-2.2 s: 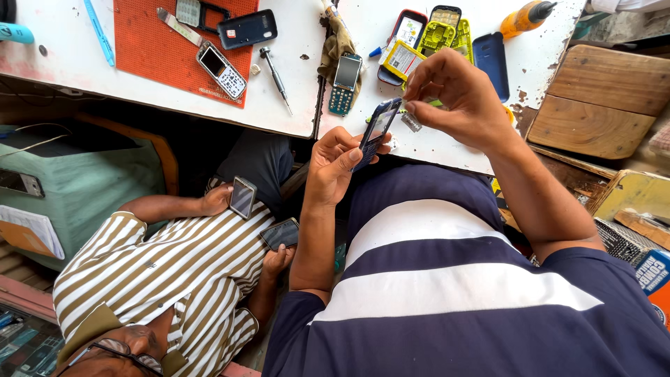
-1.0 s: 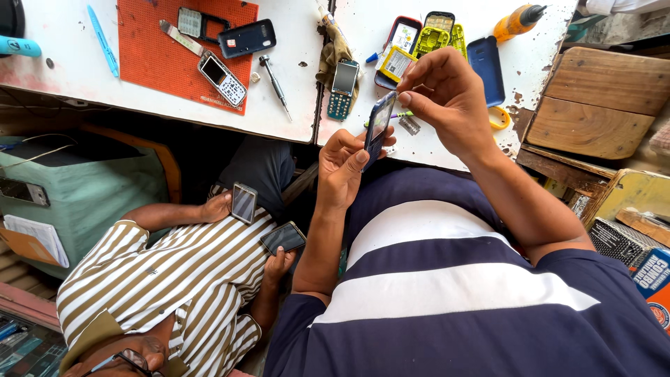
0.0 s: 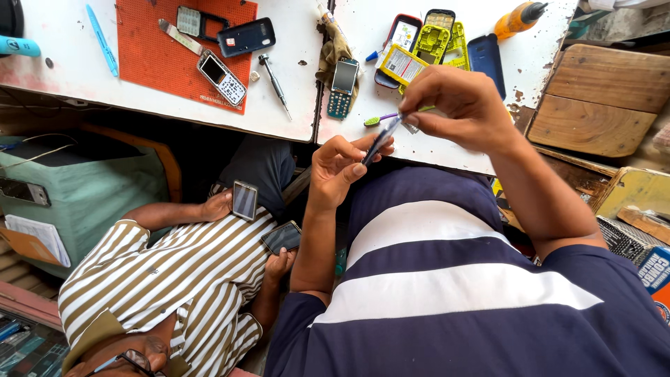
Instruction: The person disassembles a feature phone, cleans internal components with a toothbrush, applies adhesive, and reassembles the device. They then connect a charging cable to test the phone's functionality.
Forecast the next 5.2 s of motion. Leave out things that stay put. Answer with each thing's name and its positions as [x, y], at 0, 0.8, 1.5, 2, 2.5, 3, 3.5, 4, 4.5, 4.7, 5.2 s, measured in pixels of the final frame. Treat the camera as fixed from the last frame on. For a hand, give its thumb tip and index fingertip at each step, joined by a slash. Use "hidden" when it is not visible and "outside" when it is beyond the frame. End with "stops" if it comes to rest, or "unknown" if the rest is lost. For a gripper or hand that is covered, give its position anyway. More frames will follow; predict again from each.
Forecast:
dark blue phone front housing: [381, 139] [381, 156] [379, 153] [383, 156] [332, 107] [327, 108] [343, 99] [343, 100] [330, 106] [329, 108] [342, 99]
clear protective plastic film: [387, 130] [386, 151] [384, 149] [387, 152] [329, 98] [325, 106] [341, 97] [341, 97] [327, 104] [326, 106] [341, 96]
left hand: [363, 167]/[360, 159] [359, 183]/[356, 172] [357, 180]/[353, 167] [359, 181]/[356, 170] [323, 127]/[325, 112] [347, 127]/[335, 115] [360, 126]/[349, 113] [361, 123]/[351, 111] [354, 123]/[338, 110] [360, 128]/[340, 113] [364, 126]/[351, 112]
right hand: [414, 123]/[408, 109] [416, 140]/[415, 131] [417, 134]/[415, 124] [420, 140]/[416, 126] [383, 134]/[380, 123] [361, 147]/[360, 134] [375, 129]/[373, 122] [375, 121]/[378, 120] [374, 137]/[371, 126] [379, 134]/[375, 126] [381, 134]/[380, 124]

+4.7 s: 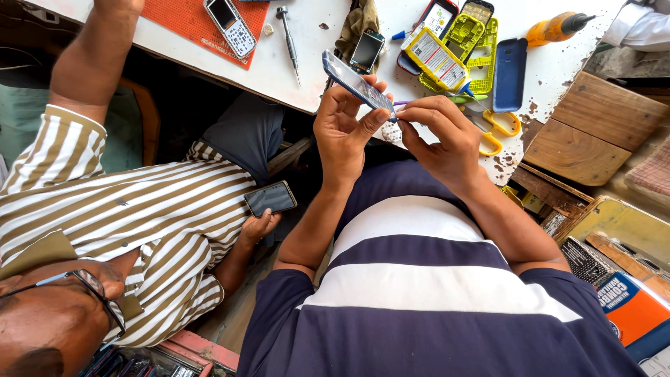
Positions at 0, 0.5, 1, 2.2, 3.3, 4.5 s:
dark blue phone front housing: [358, 85] [372, 78] [372, 79] [391, 81] [424, 71] [393, 111]
clear protective plastic film: [356, 82] [372, 74] [371, 76] [391, 79] [425, 69] hidden
left hand: [387, 112]/[368, 92] [391, 112]/[379, 94] [384, 108]/[376, 89] [397, 125]/[391, 97] [408, 113]/[402, 88] [378, 140]/[380, 123]
right hand: [402, 123]/[403, 113] [403, 124]/[407, 113] [399, 127]/[403, 115] [404, 122]/[412, 113] [417, 109]/[425, 107] [553, 27]/[557, 19]

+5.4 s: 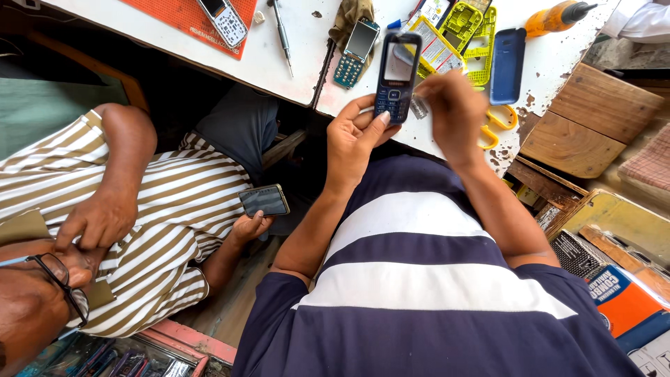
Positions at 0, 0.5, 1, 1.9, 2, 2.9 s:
dark blue phone front housing: [398, 79] [424, 107] [410, 97] [394, 86] [394, 85] [351, 32]
clear protective plastic film: hidden hidden hidden [423, 74] [424, 73] [366, 178]
left hand: [385, 116]/[385, 97] [398, 137]/[400, 118] [385, 125]/[386, 106] [369, 116]/[367, 99] [370, 115]/[367, 99] [334, 66]/[331, 52]
right hand: [426, 87]/[426, 87] outside [459, 57]/[469, 39] [429, 77]/[434, 65] [427, 75]/[433, 66] [388, 173]/[406, 168]

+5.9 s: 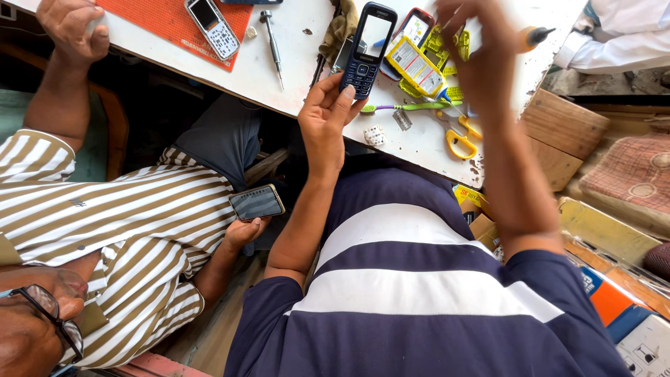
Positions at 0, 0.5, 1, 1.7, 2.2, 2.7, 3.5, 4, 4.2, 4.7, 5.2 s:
dark blue phone front housing: [368, 51] [413, 68] [407, 85] [409, 91] [407, 79] [405, 79] [407, 83] [409, 87] [401, 76] [401, 74] [409, 73]
left hand: [350, 90]/[347, 75] [390, 105]/[386, 82] [392, 101]/[390, 85] [396, 104]/[392, 91] [392, 112]/[389, 77] [390, 110]/[386, 78] [395, 110]/[391, 83] [397, 109]/[393, 92] [395, 106]/[387, 87] [407, 118]/[383, 76] [394, 101]/[392, 69]
right hand: [440, 30]/[440, 15] [416, 94]/[418, 66] [412, 102]/[411, 84] [406, 105]/[415, 91] [409, 117]/[411, 75] [401, 123]/[411, 73] [404, 109]/[410, 85] [401, 106]/[409, 90] [415, 99]/[434, 71] [402, 124]/[405, 103] [426, 116]/[422, 98]

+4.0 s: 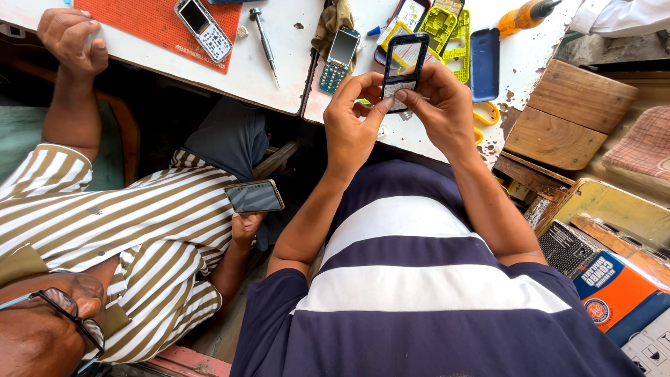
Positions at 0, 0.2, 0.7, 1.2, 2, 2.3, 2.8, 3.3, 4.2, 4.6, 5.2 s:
dark blue phone front housing: [403, 73] [393, 63] [392, 61] [401, 60] [404, 63] [407, 66] [398, 59] [395, 59] [404, 69] [402, 72] [426, 79]
left hand: [392, 99]/[386, 81] [389, 95]/[379, 76] [402, 108]/[373, 65] [386, 92]/[382, 56] [386, 95]/[382, 67] [388, 96]/[386, 68] [388, 94]/[381, 68] [384, 92]/[377, 66] [388, 101]/[387, 84] [389, 103]/[389, 92] [409, 118]/[411, 100]
right hand: [397, 94]/[404, 76] [409, 87]/[427, 55] [397, 115]/[398, 92] [422, 104]/[418, 85] [427, 97]/[418, 91] [425, 99]/[414, 96] [413, 107]/[408, 94] [427, 99]/[415, 94] [438, 83]/[423, 76] [428, 81]/[419, 76] [419, 109]/[428, 69]

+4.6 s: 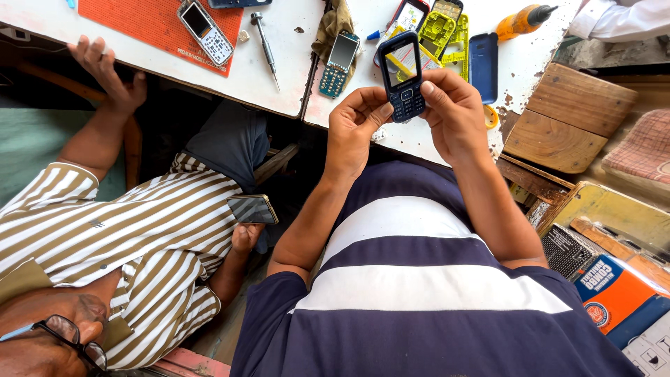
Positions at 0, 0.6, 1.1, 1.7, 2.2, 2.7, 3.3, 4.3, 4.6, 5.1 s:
dark blue phone front housing: [403, 76] [430, 82] [467, 101] [482, 212] [471, 120] [444, 126] [435, 128] stops
teal phone circuit board with screen: [339, 64] [339, 64] [340, 63] [350, 91] [434, 189] [343, 79] [333, 86] [333, 86] [333, 86] hidden
yellow bottle with blue nozzle: [411, 58] [411, 58] [411, 58] [411, 58] [411, 58] [411, 58] [411, 58] [425, 82] [424, 86] [317, 92]
left hand: [390, 106]/[389, 95] [410, 121]/[412, 104] [357, 78]/[320, 44] [365, 105]/[340, 73] [446, 209]/[419, 163] [355, 90]/[331, 61] [423, 90]/[454, 42] [430, 111]/[438, 66] [427, 105]/[436, 70] [339, 91]/[320, 60]
right hand: [429, 85]/[419, 80] [419, 112]/[428, 73] [492, 112]/[452, 88] [550, 216]/[490, 180] [508, 123]/[481, 100] [457, 132]/[460, 109] [447, 140]/[458, 112] [480, 86]/[484, 71] [478, 88]/[482, 74] [368, 45]/[366, 25]

